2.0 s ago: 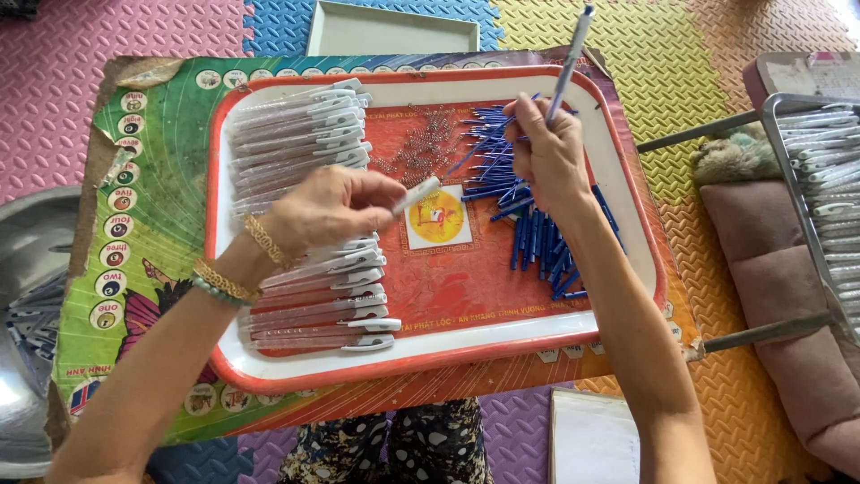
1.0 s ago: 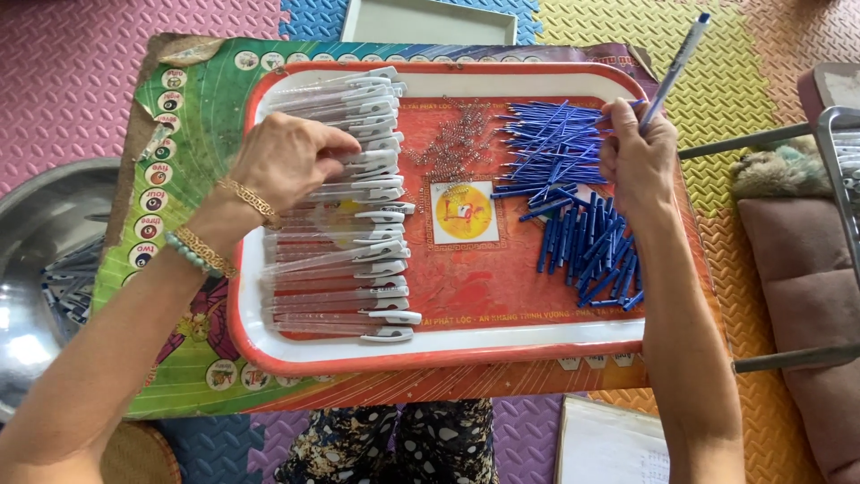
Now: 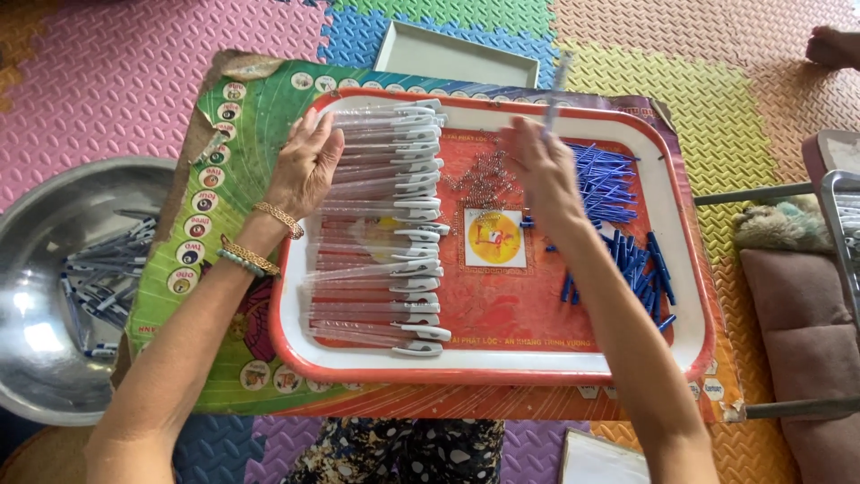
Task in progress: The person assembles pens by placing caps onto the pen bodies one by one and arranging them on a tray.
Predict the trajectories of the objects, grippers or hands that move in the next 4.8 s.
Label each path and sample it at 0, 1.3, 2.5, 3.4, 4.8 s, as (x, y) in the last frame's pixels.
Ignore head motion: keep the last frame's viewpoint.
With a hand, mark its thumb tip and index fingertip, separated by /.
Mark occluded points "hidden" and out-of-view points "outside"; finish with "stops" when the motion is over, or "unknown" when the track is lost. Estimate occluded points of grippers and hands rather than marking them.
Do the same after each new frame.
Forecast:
white and blue pen with barcode: (554, 104) (519, 119) (550, 135) (557, 148) (525, 195)
clear pen with white clip: hidden hidden (282, 403) (205, 249) (421, 232)
blue pen plunger: hidden hidden hidden (207, 163) (425, 160)
left hand: (342, 137)/(334, 113) (310, 182)/(285, 150) (279, 287)/(255, 238) (231, 267)/(220, 239) (426, 232)/(440, 193)
right hand: (523, 121)/(513, 117) (500, 130)/(483, 127) (541, 130)/(512, 129) (528, 141)/(496, 173) (450, 201)/(461, 198)

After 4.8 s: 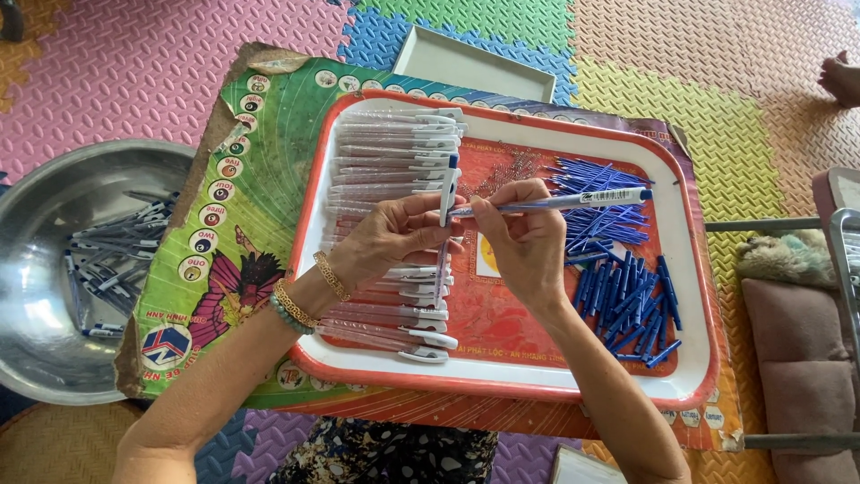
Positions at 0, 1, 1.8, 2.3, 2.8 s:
white and blue pen with barcode: (551, 203) (532, 157) (699, 229) (561, 184) (623, 159)
clear pen with white clip: (445, 231) (446, 278) (439, 267) (486, 136) (424, 153)
thin blue ink refill: hidden hidden hidden (529, 207) (543, 182)
blue pen plunger: (453, 161) (490, 207) hidden hidden hidden
left hand: (448, 232)/(463, 195) (454, 272)/(477, 231) (453, 270)/(484, 223) (497, 179)/(491, 187) (421, 167)/(418, 149)
right hand: (476, 203)/(486, 201) (486, 194)/(473, 202) (658, 234)/(641, 233) (534, 190)/(517, 195) (578, 178)/(573, 199)

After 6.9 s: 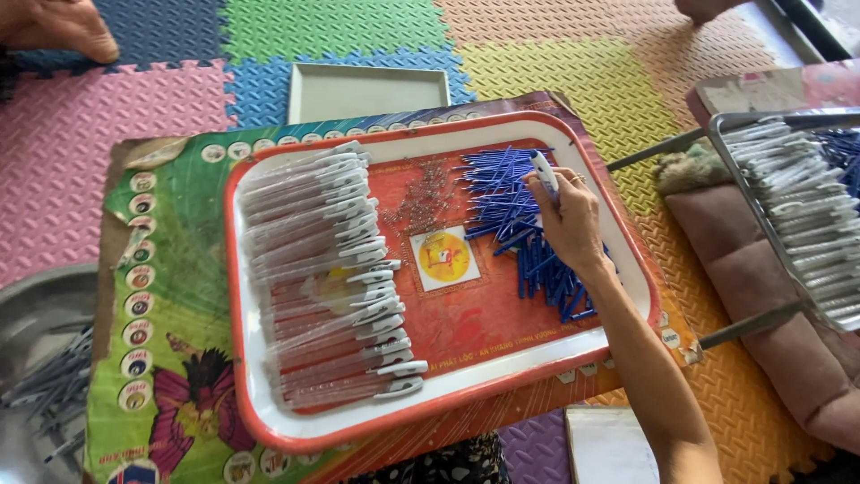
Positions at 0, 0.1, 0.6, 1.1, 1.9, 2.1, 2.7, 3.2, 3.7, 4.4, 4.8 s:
white and blue pen with barcode: (548, 181) (551, 179) (529, 193) (525, 196) (455, 207) (527, 191) (509, 219) (506, 228) (502, 229) (495, 247) (463, 314)
bunch of blue and white pens: hidden outside (188, 307) (190, 325) (213, 353) stops
clear pen with white clip: hidden hidden hidden hidden (425, 248) (409, 262) (402, 271) (405, 275) (403, 274) (400, 282) (393, 278)
blue pen plunger: hidden hidden hidden hidden (437, 208) (410, 198) (389, 198) (398, 204) (402, 207) (400, 211) (395, 204)
left hand: (75, 426)/(16, 379) (78, 428)/(17, 382) (199, 354)/(179, 296) (204, 362)/(184, 300) (429, 275)/(428, 243) (415, 271)/(418, 238) (403, 269)/(410, 237) (402, 276)/(419, 243) (409, 277)/(418, 243) (406, 277)/(414, 247) (404, 269)/(409, 243)
right hand: (535, 181)/(527, 180) (537, 181)/(531, 177) (527, 197)/(524, 184) (529, 199)/(523, 187) (425, 230)/(407, 216) (497, 186)/(449, 209) (430, 238)/(436, 229) (432, 244)/(439, 233) (427, 250)/(434, 239) (423, 256)/(429, 251) (413, 277)/(416, 277)

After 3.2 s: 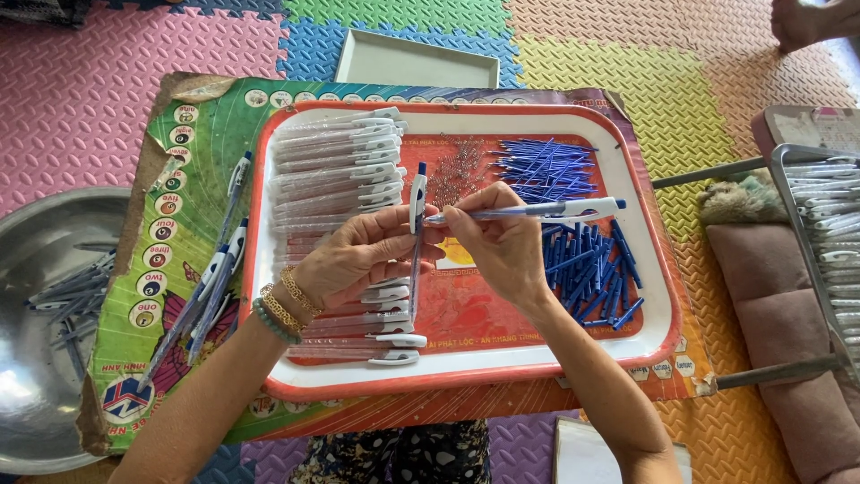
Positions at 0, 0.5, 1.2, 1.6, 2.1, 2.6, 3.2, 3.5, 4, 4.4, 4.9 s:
white and blue pen with barcode: (527, 211) (522, 212) (513, 228) (468, 290) (495, 158) (584, 104) (637, 194) (535, 163) (608, 122) (604, 132) (638, 132)
clear pen with white clip: (417, 242) (416, 241) (411, 249) (405, 244) (414, 274) (418, 291) (411, 287) (420, 269) (398, 199) (398, 126) (379, 183)
thin blue ink refill: hidden hidden hidden hidden hidden (483, 211) (480, 228) (484, 221) (516, 161) (530, 165) hidden
blue pen plunger: (422, 169) (426, 174) (423, 178) (419, 171) (451, 202) (520, 172) hidden hidden hidden hidden hidden
left hand: (413, 241)/(436, 213) (421, 245)/(436, 213) (418, 245)/(431, 218) (417, 236)/(427, 212) (421, 266)/(445, 244) (425, 290)/(448, 268) (428, 287)/(452, 263) (438, 267)/(461, 245) (414, 204)/(430, 197) (417, 179)/(421, 176) (388, 186)/(400, 183)
right hand: (449, 215)/(458, 205) (443, 220)/(452, 211) (438, 226)/(444, 221) (424, 244)/(427, 245) (454, 200)/(440, 196) (550, 140)/(539, 159) (591, 208)/(588, 202) (504, 191)/(492, 205) (576, 146)/(562, 149) (581, 153)/(566, 154) (611, 161)/(595, 170)

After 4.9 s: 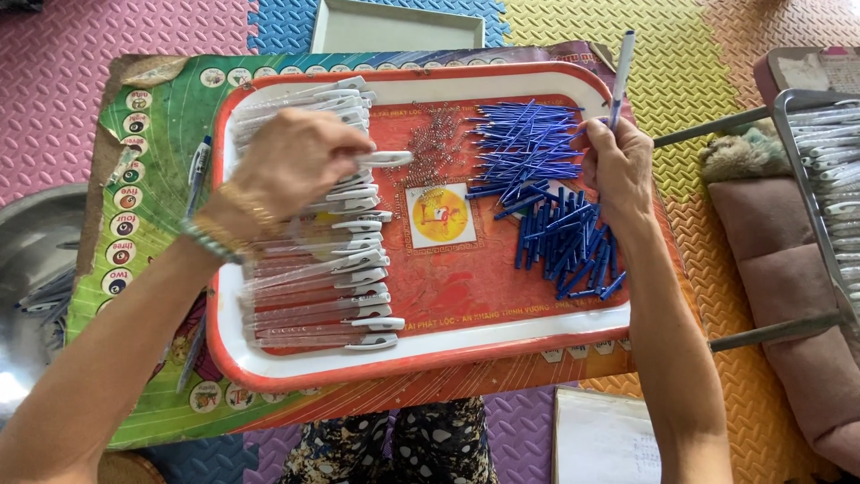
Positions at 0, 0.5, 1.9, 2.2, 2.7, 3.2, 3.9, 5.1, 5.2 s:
white and blue pen with barcode: (621, 86) (586, 119) (543, 160) (501, 185) (494, 197) (450, 282) (520, 106) (528, 149) (516, 155)
clear pen with white clip: hidden hidden (323, 184) (381, 214) (389, 225) (387, 231) (398, 280) (401, 154) (411, 153)
blue pen plunger: hidden hidden (309, 96) (387, 138) (392, 150) (394, 153) (458, 192) hidden hidden
left hand: (353, 164)/(366, 159) (310, 184)/(312, 159) (326, 191)/(334, 170) (384, 226)/(396, 187) (396, 229)/(401, 195) (395, 226)/(400, 198) (404, 282)/(426, 228) (404, 162)/(419, 166) (414, 168)/(428, 170)
right hand: (592, 120)/(576, 132) (571, 138)/(586, 124) (473, 174)/(476, 174) (414, 197)/(429, 186) (406, 202)/(423, 195) (396, 231)/(400, 235) (491, 148)/(474, 180) (494, 170)/(472, 169) (490, 167)/(464, 169)

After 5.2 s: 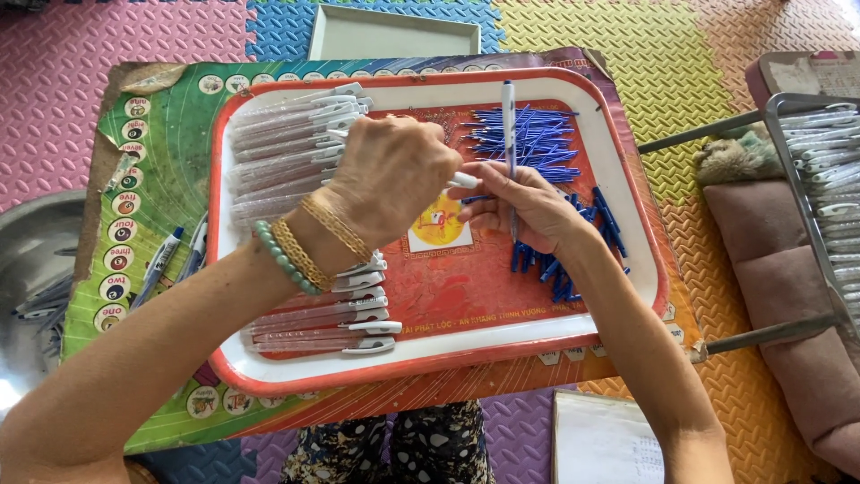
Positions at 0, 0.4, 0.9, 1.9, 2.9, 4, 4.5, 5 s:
white and blue pen with barcode: (511, 159) (502, 167) (556, 136) (573, 144) (604, 137) (607, 140) (594, 152) (545, 141)
clear pen with white clip: (406, 157) (418, 151) (354, 157) (394, 157) (305, 198) (308, 212) hidden hidden
thin blue ink refill: (476, 199) (472, 189) (468, 177) (498, 164) hidden hidden hidden hidden
left hand: (409, 172)/(423, 174) (434, 183)/(443, 186) (371, 149)/(361, 163) (388, 202)/(389, 211) (305, 197)/(322, 183) (318, 212)/(336, 197) (203, 220)/(190, 177) (172, 270)/(161, 240)
right hand: (485, 171)/(460, 173) (481, 188)/(460, 192) (514, 180)/(508, 185) (549, 156)/(541, 161) (578, 152)/(572, 164) (583, 153)/(575, 161) (581, 161)/(594, 183) (550, 150)/(550, 139)

